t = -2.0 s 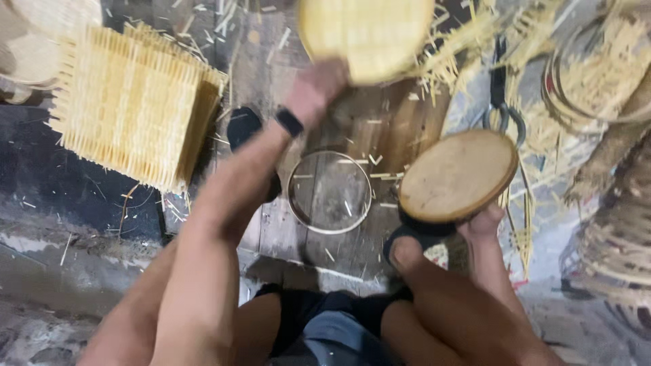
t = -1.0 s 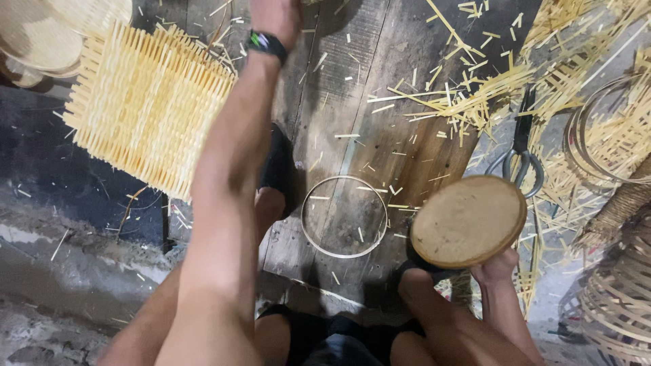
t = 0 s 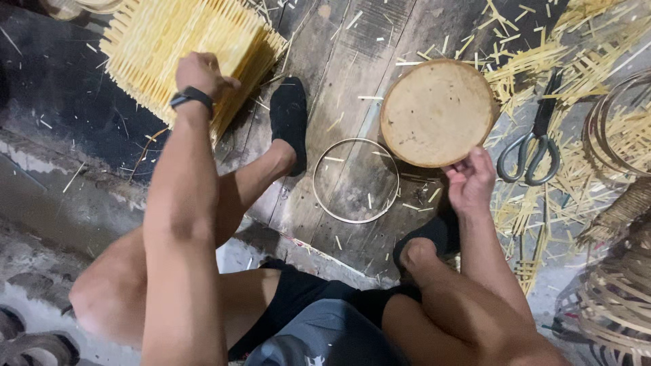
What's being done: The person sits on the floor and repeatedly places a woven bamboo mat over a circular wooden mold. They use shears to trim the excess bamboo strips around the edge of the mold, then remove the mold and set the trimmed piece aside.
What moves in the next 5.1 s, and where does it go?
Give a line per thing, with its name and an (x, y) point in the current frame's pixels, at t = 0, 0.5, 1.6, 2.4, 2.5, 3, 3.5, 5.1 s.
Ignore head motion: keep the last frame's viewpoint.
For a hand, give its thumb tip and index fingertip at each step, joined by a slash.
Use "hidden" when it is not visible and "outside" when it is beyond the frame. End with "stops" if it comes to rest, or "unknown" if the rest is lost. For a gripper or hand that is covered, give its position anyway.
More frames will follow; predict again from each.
round wooden mold: (438, 113) (434, 142) hidden hidden hidden hidden hidden hidden
thin bamboo hoop: (356, 180) (356, 180) (356, 180) (350, 219) (363, 246) (473, 114) (480, 139) (428, 118)
woven bamboo mat: (181, 51) (395, 53) (432, 137) (426, 127) (426, 125) (439, 131) stops
left hand: (235, 81)/(218, 78) (372, 125)/(380, 96) (377, 108)/(370, 102) (375, 103)/(366, 96) (375, 103)/(365, 96) (386, 89)/(398, 84) (402, 77)/(407, 111) (378, 94)/(365, 95)
right hand: (475, 149)/(468, 144) (526, 151)/(499, 139) (439, 199)/(431, 200) (386, 206)/(392, 206) (393, 217)/(394, 215) (511, 152)/(504, 153) (599, 149)/(548, 150) (489, 121)/(490, 140)

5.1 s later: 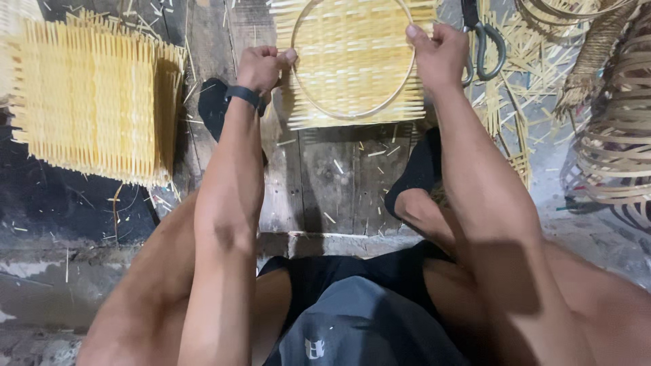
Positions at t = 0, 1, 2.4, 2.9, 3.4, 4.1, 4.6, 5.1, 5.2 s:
round wooden mold: hidden hidden hidden hidden hidden hidden hidden (367, 59) (359, 71)
thin bamboo hoop: (352, 54) (350, 67) (355, 48) (349, 62) (351, 60) (347, 69) (361, 69) (365, 65) (358, 73)
woven bamboo mat: (351, 56) (351, 56) (353, 46) (348, 61) (351, 60) (343, 69) (360, 72) (366, 67) (358, 75)
left hand: (293, 52)/(282, 60) (296, 66)/(287, 60) unknown
right hand: (411, 28)/(421, 48) (414, 23)/(424, 21) (325, 120)/(328, 77) (366, 3)/(375, 27) (384, 0)/(389, 29) (298, 22)/(324, 11) outside (458, 63)/(475, 45) (411, 84)/(436, 40)

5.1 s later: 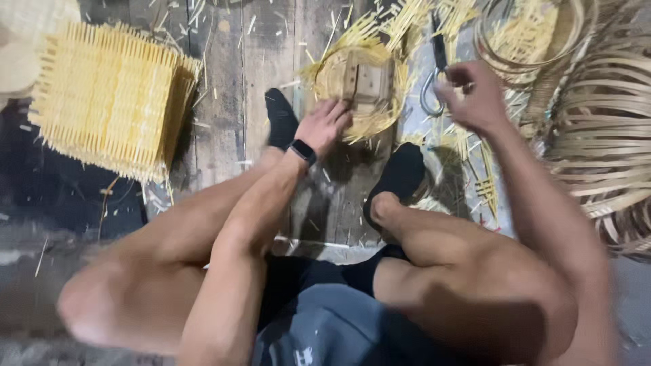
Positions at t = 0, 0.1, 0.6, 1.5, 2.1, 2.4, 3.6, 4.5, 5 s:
round wooden mold: (359, 83) (352, 95) (349, 94) (346, 84) (355, 89) (345, 88) (349, 95) (338, 87) (342, 91)
thin bamboo hoop: (357, 86) (351, 95) (351, 92) (350, 85) (353, 92) (344, 92) (347, 97) (338, 87) (341, 91)
woven bamboo mat: (357, 86) (351, 95) (347, 92) (350, 85) (356, 92) (347, 92) (345, 96) (335, 87) (339, 91)
large metal shears: (440, 67) (440, 67) (440, 67) (440, 67) (442, 96) (404, 109) (389, 85) (382, 76) (396, 80)
left hand: (338, 128)/(349, 113) (324, 135)/(334, 120) (283, 113)/(287, 96) (296, 76)/(297, 60) (364, 108)/(347, 64) (372, 87)/(335, 65) (361, 125)/(363, 83) (359, 101)/(328, 65) (352, 119)/(343, 73)
right hand: (435, 86)/(449, 73) (396, 103)/(416, 68) (376, 112)/(324, 90) (327, 112)/(344, 59) (441, 129)/(449, 122) (402, 123)/(420, 111) (399, 98)/(413, 93) (393, 89)/(414, 80) (398, 96)/(419, 96)

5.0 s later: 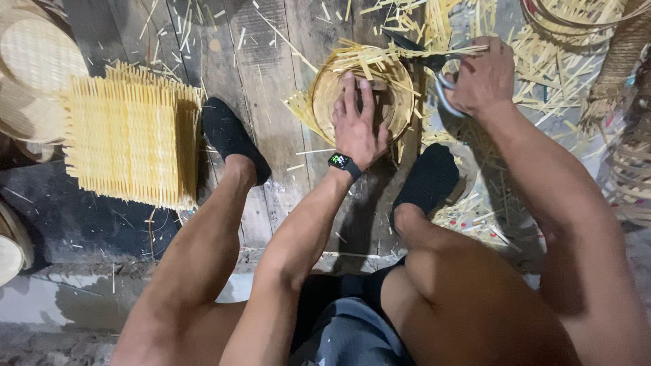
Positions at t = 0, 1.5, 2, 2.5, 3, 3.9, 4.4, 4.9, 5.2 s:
round wooden mold: (364, 99) (370, 96) (374, 103) (372, 102) (369, 109) (382, 115) (384, 120) (395, 113) (396, 102)
thin bamboo hoop: (363, 99) (370, 96) (374, 103) (372, 102) (369, 108) (382, 113) (384, 118) (395, 111) (396, 101)
woven bamboo mat: (361, 99) (370, 96) (374, 103) (372, 102) (369, 108) (382, 113) (384, 118) (395, 111) (396, 101)
large metal shears: (435, 61) (446, 74) (431, 69) (432, 63) (432, 70) (501, 53) stops
left hand: (380, 126)/(362, 80) (387, 131)/(383, 95) (379, 144)/(396, 104) (378, 136)/(373, 73) (364, 144)/(383, 85) (371, 72)/(364, 65) (362, 71)/(357, 63) (347, 121)/(340, 121) (361, 141)/(365, 141)
right hand: (439, 81)/(467, 74) (447, 72)/(460, 66) (450, 75)/(468, 69) (453, 75)/(471, 66) (460, 77)/(475, 76) (427, 93)/(429, 97) (430, 98)/(433, 98) (439, 123)/(440, 127) (427, 136)/(423, 134)

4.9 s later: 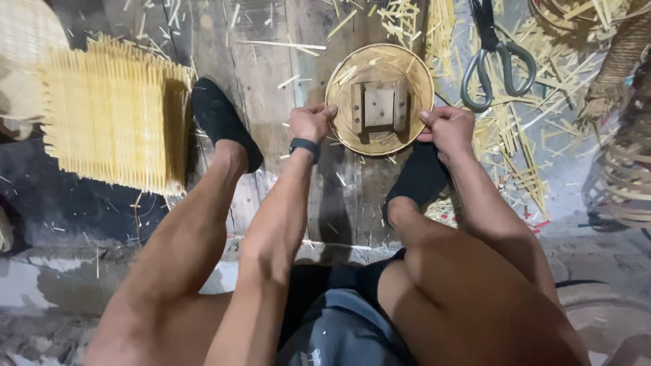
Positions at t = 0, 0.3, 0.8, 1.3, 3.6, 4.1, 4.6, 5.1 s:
round wooden mold: (379, 102) (381, 90) (364, 96) (371, 88) (449, 76) (353, 73) (361, 66) hidden
thin bamboo hoop: (379, 100) (382, 89) (363, 95) (366, 85) hidden hidden hidden hidden
woven bamboo mat: (379, 100) (382, 89) (363, 95) (364, 83) hidden hidden hidden hidden
woven bamboo mat: (105, 120) (105, 120) (105, 120) (105, 120) (105, 120) (105, 120) (116, 129) (333, 58)
left hand: (332, 109)/(325, 109) (346, 130)/(349, 129) (332, 128)/(331, 126) (323, 89)/(329, 82) unknown
right hand: (423, 112)/(423, 116) (411, 125)/(407, 122) (400, 118)/(425, 105) (357, 130)/(391, 70) (449, 104)/(487, 60) (390, 81)/(384, 76) (407, 95)/(398, 104) (424, 55)/(408, 60)

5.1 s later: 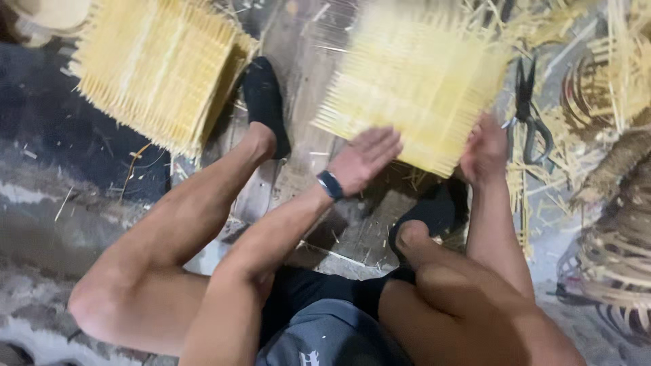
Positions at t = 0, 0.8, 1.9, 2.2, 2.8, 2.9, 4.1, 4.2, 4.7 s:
woven bamboo mat: (412, 89) (396, 96) (428, 105) stops
thin bamboo hoop: hidden hidden outside outside outside outside (476, 120) (465, 101) (419, 79)
left hand: (384, 154)/(388, 140) (344, 94)/(332, 80) (415, 58)/(398, 14) (485, 75)/(483, 40) (569, 48)/(605, 22) (575, 54)/(575, 73) (419, 39)/(405, 69) (399, 28)/(385, 61) (340, 33)/(342, 69)
right hand: (482, 115)/(464, 114) (522, 114)/(528, 115) outside outside outside outside (600, 91)/(565, 129) (585, 84)/(559, 111) (619, 56)/(623, 48)

